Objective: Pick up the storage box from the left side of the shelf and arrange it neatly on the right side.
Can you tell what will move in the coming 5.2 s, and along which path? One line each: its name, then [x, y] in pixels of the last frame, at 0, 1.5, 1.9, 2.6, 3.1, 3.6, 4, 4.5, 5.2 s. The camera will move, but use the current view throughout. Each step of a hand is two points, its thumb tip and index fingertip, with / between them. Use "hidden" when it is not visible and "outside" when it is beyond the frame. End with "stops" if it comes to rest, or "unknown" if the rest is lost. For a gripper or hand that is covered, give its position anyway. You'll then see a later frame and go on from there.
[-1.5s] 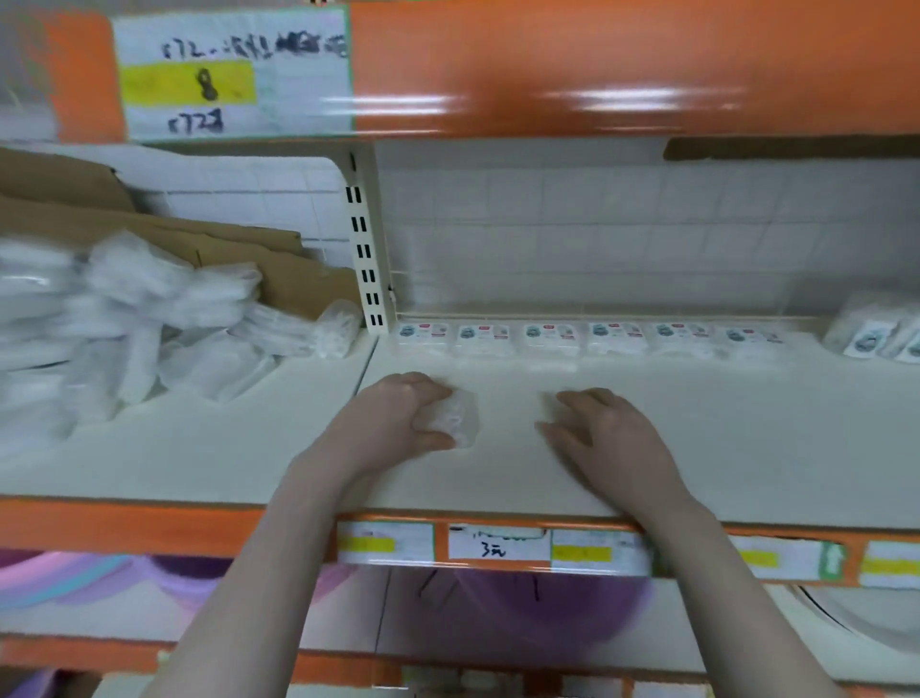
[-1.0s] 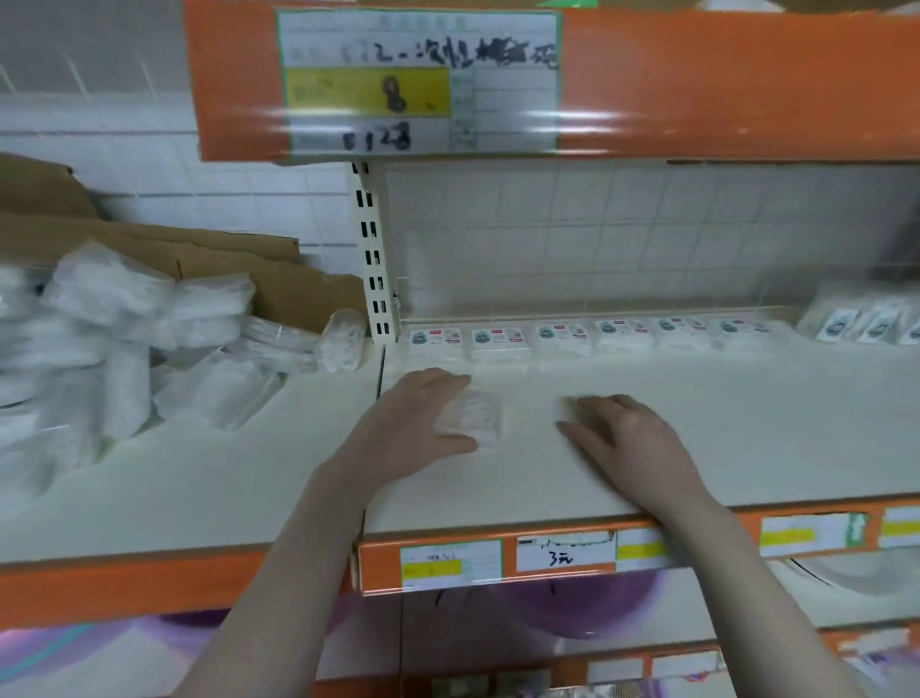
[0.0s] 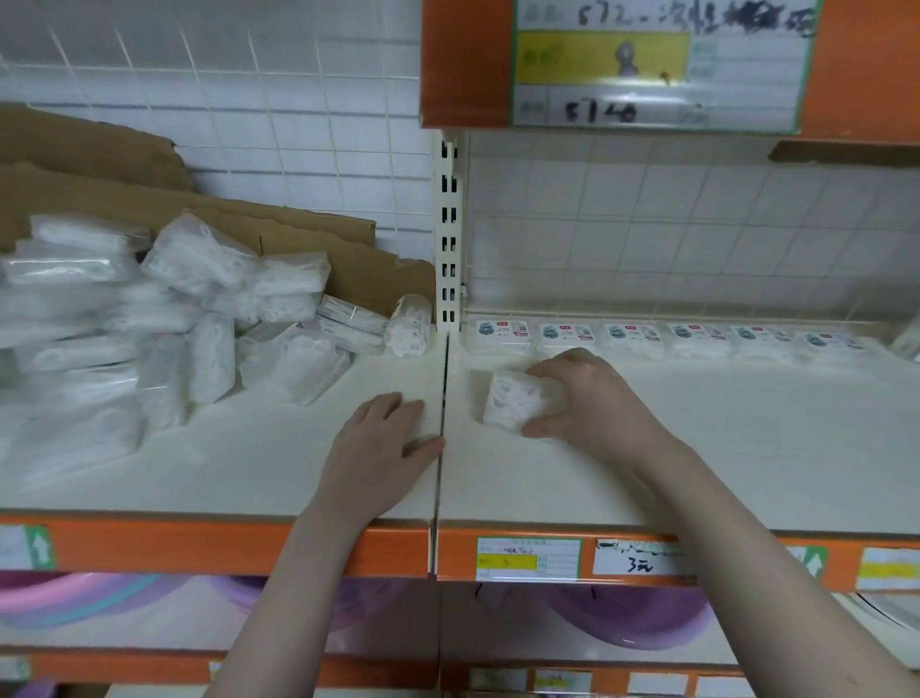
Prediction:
clear rectangular floss pick box: [520, 402] [536, 431] [542, 422] [538, 416] [498, 373] [495, 366] [491, 364] [498, 364] [509, 364]
left hand: [444, 432]/[421, 393] [436, 435]/[420, 392] [436, 434]/[420, 393] [437, 436]/[421, 399] [435, 435]/[421, 398] [435, 431]/[421, 392] [429, 422]/[417, 386] [317, 412]/[293, 373] [310, 390]/[289, 368]
right hand: [523, 429]/[524, 367] [545, 454]/[498, 398] [530, 439]/[536, 404] [546, 430]/[532, 395] [508, 379]/[504, 357] [508, 373]/[501, 352] [510, 373]/[504, 360] [445, 365]/[444, 337] [382, 338]/[402, 306]

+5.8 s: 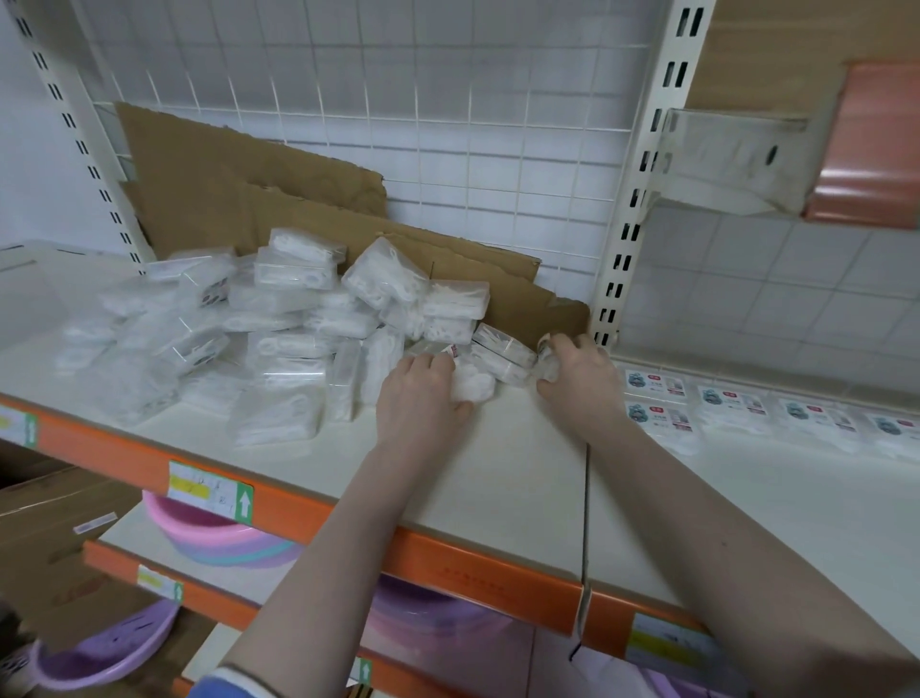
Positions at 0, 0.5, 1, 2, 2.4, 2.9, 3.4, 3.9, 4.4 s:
clear rectangular floss pick box: [464, 380] [465, 381] [514, 406] [831, 540] [832, 553] [892, 577] [825, 532] [822, 548] [820, 543]
clear round floss pick jar: [551, 363] [572, 360] [674, 398] outside outside outside outside outside outside
left hand: [464, 398]/[444, 367] [478, 406]/[447, 348] [513, 431]/[491, 375] [824, 576]/[782, 479] [831, 599]/[796, 500] [911, 622]/[841, 556] [819, 491]/[822, 478] [833, 609]/[804, 513] [843, 595]/[821, 503]
right hand: [547, 378]/[551, 342] [567, 376]/[579, 337] [674, 402]/[696, 348] outside outside outside outside outside outside

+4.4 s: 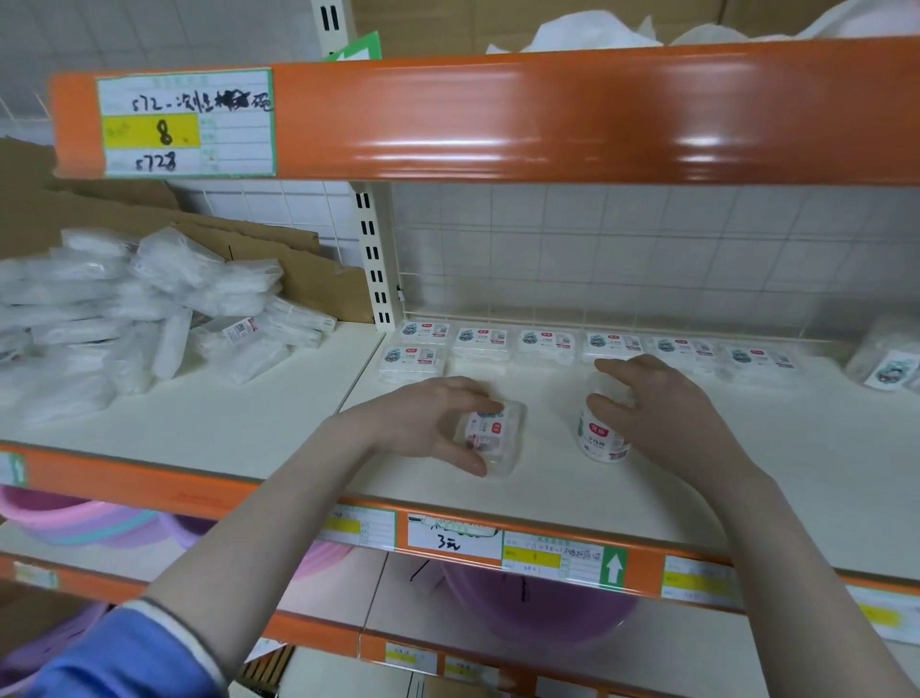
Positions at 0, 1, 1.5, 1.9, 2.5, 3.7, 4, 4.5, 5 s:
clear rectangular floss pick box: [489, 433] [487, 397] [482, 368] [486, 366] [472, 367] stops
clear round floss pick jar: [605, 426] [606, 424] [608, 425] [614, 421] [731, 453] outside outside outside outside
left hand: [486, 467]/[502, 404] [499, 408]/[481, 380] [498, 378]/[479, 361] [497, 378]/[481, 358] [546, 396]/[519, 368] [811, 479]/[764, 444] [866, 472]/[804, 444] [863, 457]/[800, 427] [857, 458]/[797, 429]
right hand: [593, 391]/[594, 353] [594, 395]/[598, 356] [596, 393]/[600, 353] [601, 388]/[609, 347] [733, 419]/[737, 374] outside outside outside outside

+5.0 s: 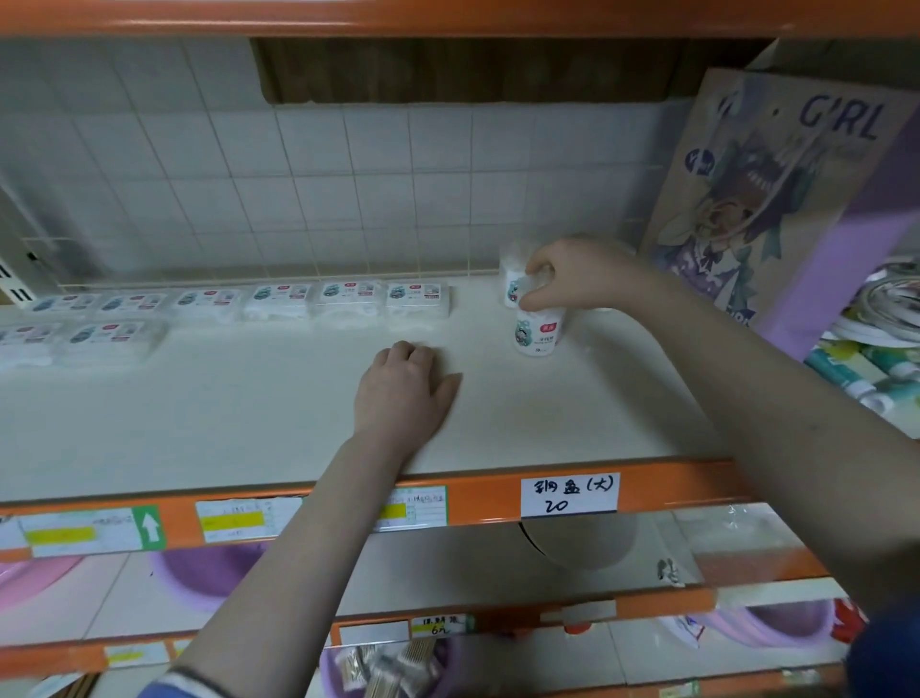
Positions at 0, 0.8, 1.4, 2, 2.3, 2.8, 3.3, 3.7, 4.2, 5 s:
clear round floss pick jar: [539, 319] [523, 305] [522, 298] stops
left hand: [453, 373]/[427, 354] [455, 371]/[429, 352] [454, 369]/[428, 349] [455, 369]/[428, 348] [444, 368]/[413, 357] [394, 379]/[354, 364] [225, 434]/[185, 400] outside outside outside
right hand: [525, 300]/[536, 276] [512, 285]/[514, 257] [507, 276]/[526, 258] [512, 276]/[529, 257] [530, 282]/[546, 269] [517, 381]/[535, 354] [383, 419]/[403, 389] [37, 505]/[83, 455] outside outside

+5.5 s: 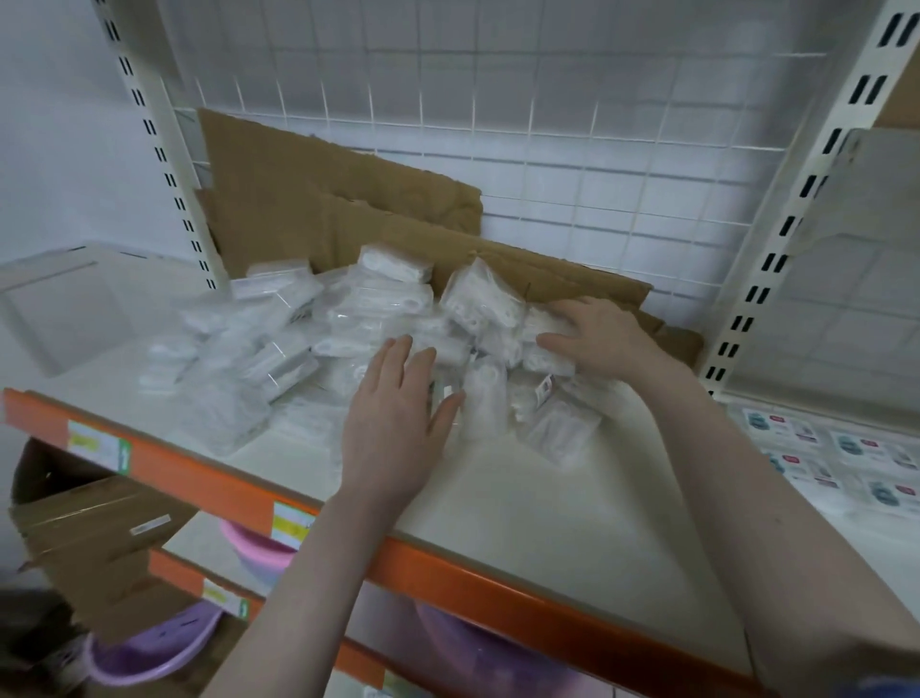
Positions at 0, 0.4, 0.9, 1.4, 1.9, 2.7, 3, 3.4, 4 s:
clear rectangular floss pick box: [548, 327] [552, 327] [595, 345] [654, 407] [653, 419] [678, 437] [724, 504] [854, 566] outside
clear rectangular floss pick box: [486, 397] [486, 397] [486, 397] [486, 397] [529, 391] [541, 405] [570, 446] [673, 518] outside
left hand: [453, 393]/[425, 365] [456, 398]/[432, 365] [491, 414]/[465, 375] [513, 431]/[486, 387] [547, 412]/[529, 373] [542, 427]/[542, 356] [573, 469]/[593, 385] [675, 544]/[704, 455] outside
right hand: [537, 333]/[548, 304] [545, 342]/[573, 337] [591, 361]/[616, 350] [643, 428]/[672, 388] [644, 438]/[678, 396] [667, 458]/[705, 413] [713, 528]/[760, 477] [848, 595]/[899, 538] outside

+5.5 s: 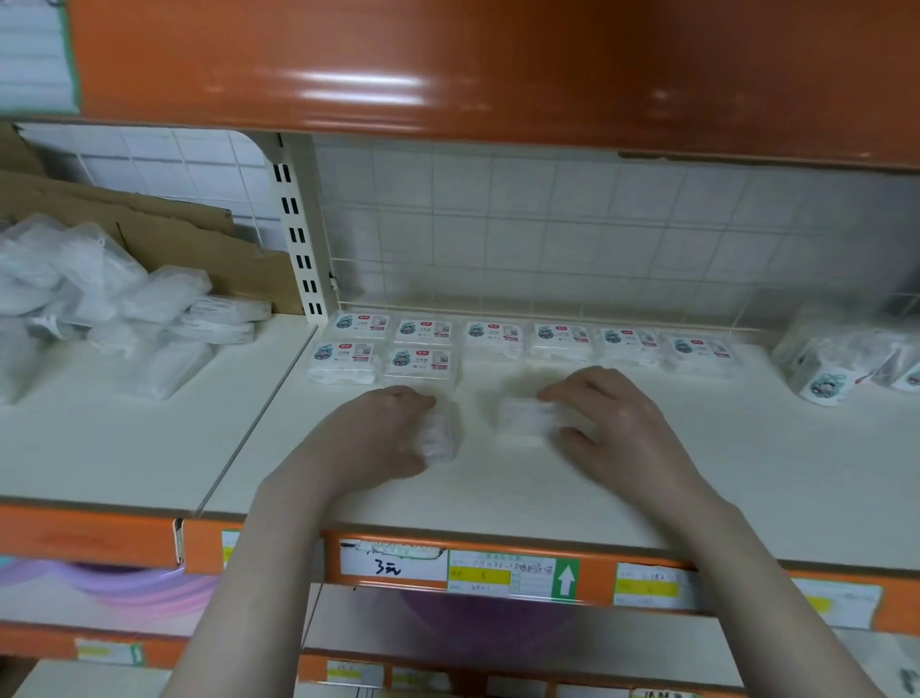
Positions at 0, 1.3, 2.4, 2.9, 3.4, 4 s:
clear rectangular floss pick box: [529, 416] [533, 429] [503, 386] [490, 373] stops
clear rectangular floss pick box: [434, 432] [419, 432] [412, 434] [412, 433] [424, 438] [586, 455]
left hand: [435, 451]/[445, 382] [417, 451]/[435, 385] [413, 450]/[432, 385] [413, 447]/[432, 388] [424, 454]/[449, 394] [593, 486]/[585, 420]
right hand: [573, 438]/[544, 400] [556, 464]/[505, 402] [512, 399]/[510, 364] [499, 391]/[497, 362] [535, 429]/[555, 402] [693, 469]/[698, 442]

